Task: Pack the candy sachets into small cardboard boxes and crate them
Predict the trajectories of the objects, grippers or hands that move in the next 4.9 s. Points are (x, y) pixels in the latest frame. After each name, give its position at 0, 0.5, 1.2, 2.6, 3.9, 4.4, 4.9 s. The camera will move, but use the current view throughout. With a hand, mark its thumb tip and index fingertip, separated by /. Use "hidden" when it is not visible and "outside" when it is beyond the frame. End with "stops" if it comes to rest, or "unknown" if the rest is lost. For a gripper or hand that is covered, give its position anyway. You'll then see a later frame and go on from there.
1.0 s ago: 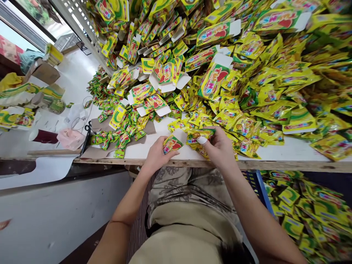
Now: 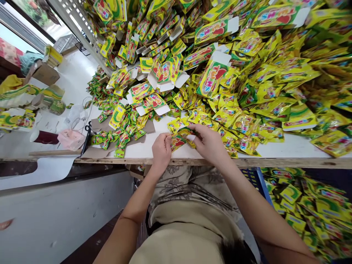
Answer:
small yellow-green candy box: (177, 142) (178, 146) (178, 147) (178, 143) (181, 146) (182, 148) (183, 149)
yellow and green candy sachets: (186, 134) (178, 135) (177, 138) hidden hidden hidden hidden
left hand: (169, 137)/(172, 139) (183, 142)/(178, 136) (184, 144)/(177, 136) (187, 148)/(181, 138) (181, 140)/(185, 137) (179, 143)/(178, 140) (180, 138)/(180, 137)
right hand: (190, 134)/(185, 129) (189, 131)/(178, 130) (182, 140)/(179, 137) (184, 134)/(176, 136) (179, 137)/(170, 132) (184, 144)/(176, 137) (184, 139)/(181, 137)

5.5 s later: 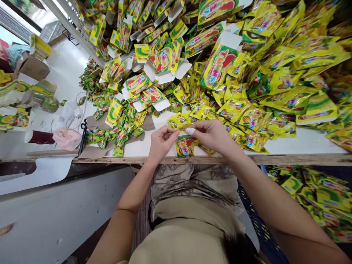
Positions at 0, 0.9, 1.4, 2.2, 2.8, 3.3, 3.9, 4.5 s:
small yellow-green candy box: (157, 98) (157, 98) (157, 98) (157, 98) (157, 98) (157, 98) (167, 108) (182, 137)
yellow candy sachet: hidden hidden hidden (170, 137) (170, 143) (181, 145) (199, 138) (196, 131)
small green candy sachet: (138, 131) (138, 131) (139, 132) (155, 131) (165, 135) (182, 136) (206, 130) hidden
left hand: (180, 132)/(179, 134) (183, 146)/(182, 144) (141, 134)/(137, 128) (156, 133)/(156, 130) (169, 140)/(163, 134) (169, 133)/(171, 125) (171, 109)/(169, 102) (190, 141)/(180, 128)
right hand: (186, 131)/(184, 134) (191, 143)/(182, 140) unknown

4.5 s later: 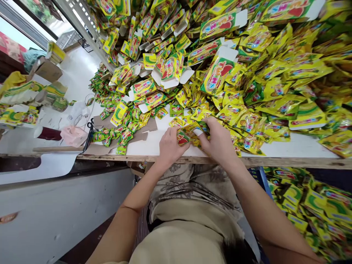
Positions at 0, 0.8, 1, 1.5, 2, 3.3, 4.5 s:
small yellow-green candy box: (183, 137) (181, 140) (182, 145) (182, 145) (183, 145) (183, 145) (181, 142)
yellow candy sachet: (196, 131) (186, 130) (185, 127) (183, 127) (182, 130) (182, 134) hidden
left hand: (190, 141)/(181, 129) (191, 138)/(180, 129) (186, 136)/(179, 133) (186, 138)/(181, 131) (188, 139)/(183, 133) (185, 139)/(182, 132) (187, 145)/(183, 137)
right hand: (197, 131)/(197, 125) (196, 129)/(187, 127) (196, 127)/(185, 120) (192, 129)/(182, 130) (191, 130)/(183, 132) (192, 131)/(184, 133) (194, 132)/(190, 130)

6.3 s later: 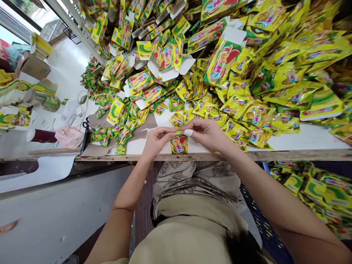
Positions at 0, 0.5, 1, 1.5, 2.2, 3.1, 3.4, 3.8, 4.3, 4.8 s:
small yellow-green candy box: (152, 95) (152, 95) (152, 95) (152, 95) (152, 95) (152, 95) (152, 95) (152, 95) (177, 127) (175, 126)
yellow candy sachet: hidden hidden hidden hidden (175, 126) (182, 134) (181, 135) (187, 134) (206, 116) (192, 129)
small green candy sachet: (161, 109) (161, 109) (161, 109) (161, 109) (166, 118) (179, 130) (186, 130) (193, 128) hidden hidden
left hand: (178, 135)/(177, 132) (178, 140)/(175, 133) (180, 140)/(174, 127) (169, 118)/(166, 112) (172, 119)/(169, 117) (188, 137)/(180, 120) (188, 140)/(182, 139) (157, 112)/(145, 107) (166, 133)/(169, 134) (185, 131)/(168, 109)
right hand: (182, 134)/(184, 133) (183, 138)/(183, 134) (185, 135)/(182, 128) (250, 148)/(241, 143) (184, 125)/(189, 123) (184, 134)/(180, 132) (184, 136)/(188, 132) (187, 135)/(197, 135) (200, 117)/(203, 114) (192, 126)/(191, 125)

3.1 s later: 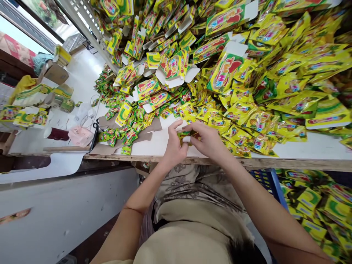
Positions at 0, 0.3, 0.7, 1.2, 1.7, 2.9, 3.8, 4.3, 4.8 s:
small yellow-green candy box: (158, 100) (158, 100) (158, 99) (180, 130) (179, 128) (189, 143) (191, 146) stops
yellow candy sachet: (185, 136) (184, 138) (190, 137) (208, 120) (195, 132) (189, 127) (192, 131) (191, 135) (193, 137)
small green candy sachet: (183, 133) (189, 133) (196, 131) hidden hidden hidden hidden hidden hidden
left hand: (191, 140)/(183, 123) (191, 143)/(185, 142) (162, 115)/(152, 110) (170, 135)/(172, 136) (188, 133)/(173, 113) (194, 139)/(183, 117) (199, 146)/(198, 138) stops
right hand: (187, 137)/(183, 134) (188, 138)/(191, 135) (190, 138)/(200, 138) (203, 121)/(206, 118) (195, 129)/(195, 128) (196, 127)/(189, 124) (198, 131)/(194, 129) (200, 131)/(192, 134) (201, 133)/(194, 139)

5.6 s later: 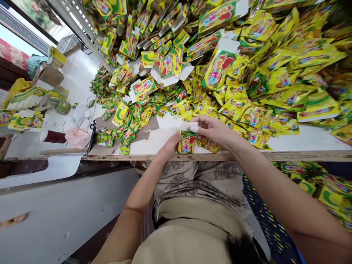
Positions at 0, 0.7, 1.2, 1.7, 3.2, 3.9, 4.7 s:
small green candy sachet: hidden hidden hidden hidden hidden (169, 123) (168, 132)
left hand: (185, 133)/(193, 132) (184, 136)/(182, 133) (184, 136)/(184, 132) (183, 135)/(184, 132) (169, 126)/(169, 122) (173, 123)/(163, 124) (171, 132)/(168, 130)
right hand: (188, 130)/(190, 127) (192, 134)/(188, 136) stops

